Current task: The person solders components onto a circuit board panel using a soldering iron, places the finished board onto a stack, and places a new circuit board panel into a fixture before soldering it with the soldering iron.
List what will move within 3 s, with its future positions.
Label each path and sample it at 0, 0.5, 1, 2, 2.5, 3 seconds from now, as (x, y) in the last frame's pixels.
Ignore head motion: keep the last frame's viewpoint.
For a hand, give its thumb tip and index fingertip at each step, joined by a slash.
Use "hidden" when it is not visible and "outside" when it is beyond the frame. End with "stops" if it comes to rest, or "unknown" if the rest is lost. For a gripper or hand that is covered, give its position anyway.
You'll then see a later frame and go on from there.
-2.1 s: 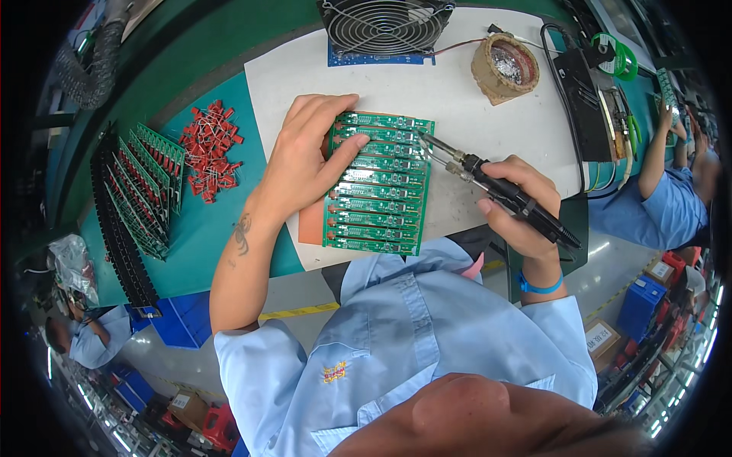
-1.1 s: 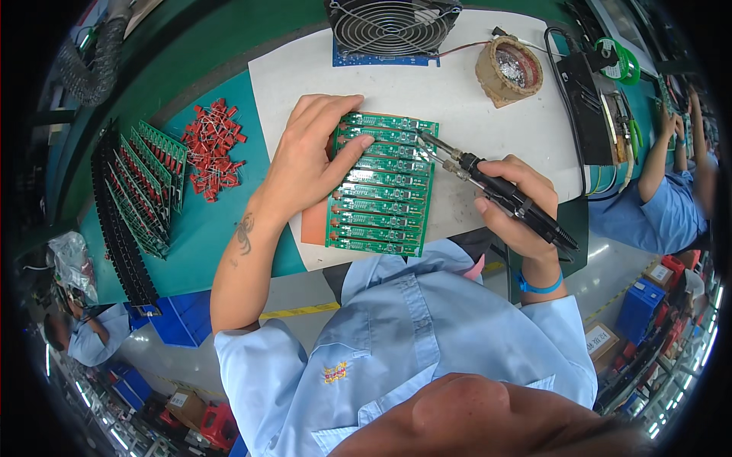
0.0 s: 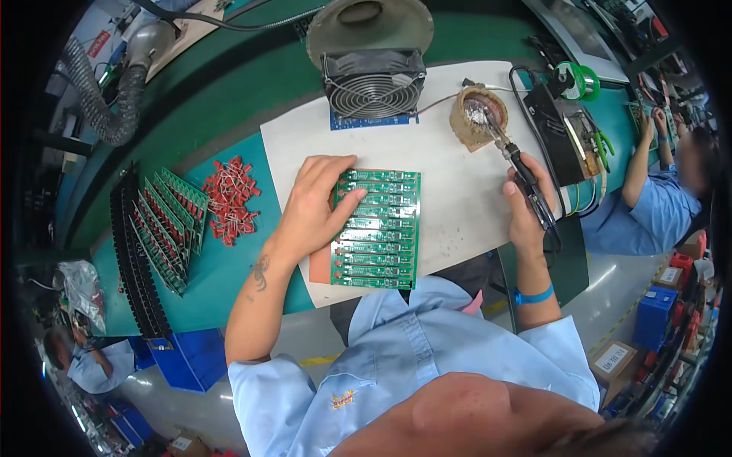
left hand: (360, 192)/(357, 162) (357, 190)/(352, 160) (359, 189)/(352, 161) (348, 187)/(335, 169) stops

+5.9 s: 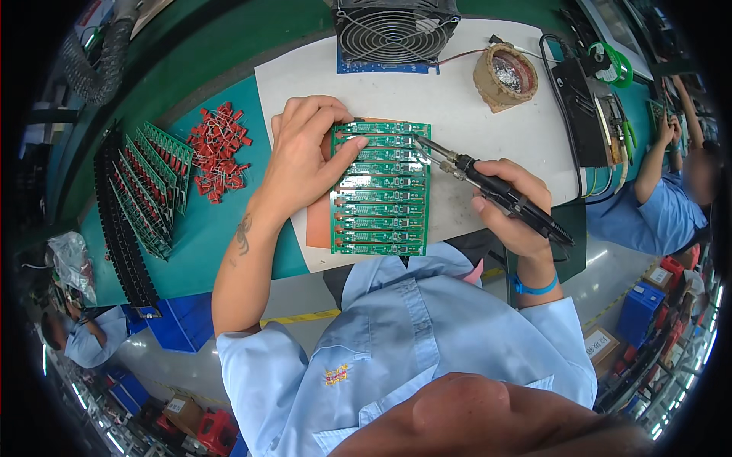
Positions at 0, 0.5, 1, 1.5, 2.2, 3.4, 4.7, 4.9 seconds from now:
black soldering iron: (492, 185) (490, 185) (489, 185) (561, 151) (551, 155) (559, 113) (529, 102) (529, 102)
green circuit board panel: hidden hidden hidden (376, 192) (294, 130) (253, 10) stops

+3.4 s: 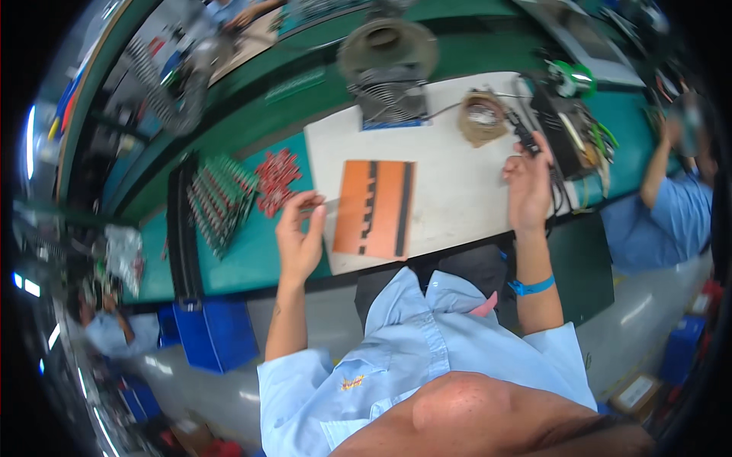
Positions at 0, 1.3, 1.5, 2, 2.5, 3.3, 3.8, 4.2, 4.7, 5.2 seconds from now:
black soldering iron: (524, 134) (494, 130) stops
green circuit board panel: (499, 23) (499, 23) (502, 23) (487, 21) (505, 82) (164, 245) (170, 241) (164, 247) (160, 252) (160, 252)
left hand: (320, 208)/(313, 191) (509, 39)/(502, 21) (509, 39)/(498, 25) (501, 33)/(476, 16) (481, 160)/(433, 52) (174, 254)/(140, 243) (174, 253)/(145, 232) (165, 253)/(140, 241) (192, 200)/(193, 213) (187, 209)/(180, 216)
right hand: (534, 153)/(529, 136) (443, 213)/(446, 197) (443, 223)/(443, 202) (444, 221)/(446, 199) (459, 199)/(458, 185) (469, 182)/(470, 172) (467, 189)/(468, 180) (465, 195)/(464, 186) (460, 202)/(460, 191) (460, 204)/(459, 192)

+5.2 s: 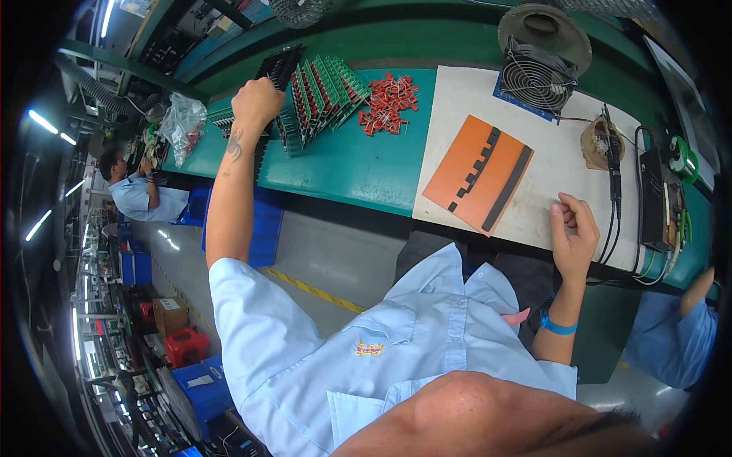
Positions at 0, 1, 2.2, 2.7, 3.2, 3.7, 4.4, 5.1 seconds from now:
green circuit board panel: (287, 117) (461, 131) (442, 231) (371, 194) (377, 185) (414, 185) (441, 195) (483, 206)
orange fixture plate with metal back: (478, 175) (478, 175) (483, 158) (487, 173) (527, 196) (519, 165) (506, 189) (519, 205)
left hand: (275, 96)/(264, 100) (377, 74)/(373, 86) (390, 199)/(476, 219) (320, 193)/(380, 156) (334, 190)/(385, 142) (385, 198)/(423, 153) (402, 211)/(442, 170) (437, 209)/(478, 186)
right hand: (554, 210)/(558, 199) (467, 182)/(457, 178) (482, 161)/(482, 157) (463, 214)/(459, 177) (535, 242)/(520, 204) (551, 215)/(555, 202) (551, 209)/(548, 175) (524, 217)/(533, 187)

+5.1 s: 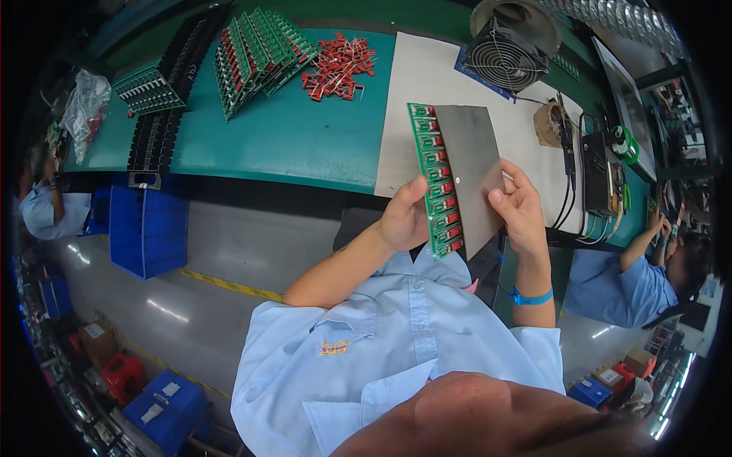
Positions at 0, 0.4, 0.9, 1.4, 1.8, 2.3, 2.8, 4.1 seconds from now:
green circuit board panel: (446, 179) (462, 183) (462, 185) (468, 188) (479, 167) (505, 159) (469, 173) (458, 140)
orange fixture plate with metal back: (471, 177) (484, 176) (483, 179) (493, 183) (520, 171) (522, 190) (464, 214) (451, 182)
left hand: (409, 185)/(450, 159) (431, 186)/(471, 164) (440, 189)/(476, 161) (453, 203)/(475, 153) (465, 195)/(457, 141) (464, 152)/(473, 130) (435, 155)/(433, 133) (483, 161)/(500, 132)
right hand: (489, 189)/(491, 160) (490, 195)/(497, 163) (491, 197)/(499, 165) (495, 201)/(506, 164) (509, 194)/(537, 161) (531, 184)/(544, 180) (480, 207)/(488, 199) (555, 163)/(544, 146)

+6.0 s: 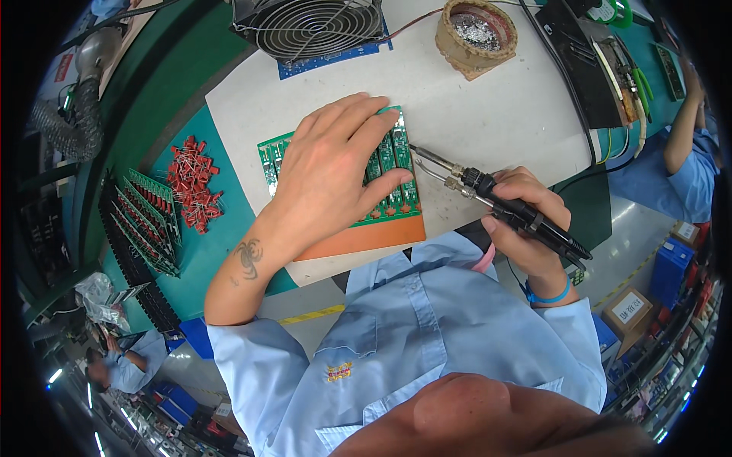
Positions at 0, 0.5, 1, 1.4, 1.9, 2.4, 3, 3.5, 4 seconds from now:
black soldering iron: (499, 197) (497, 196) (497, 199) (501, 201) (499, 202) (543, 111) (492, 214) (482, 203) (479, 204)
right hand: (483, 225)/(488, 190) (482, 225)/(489, 189) (483, 225)/(488, 190) (487, 225)/(494, 191) (483, 223)/(489, 190) (521, 132)/(536, 100) (483, 241)/(481, 207) (473, 226)/(467, 192) (471, 228)/(464, 194)

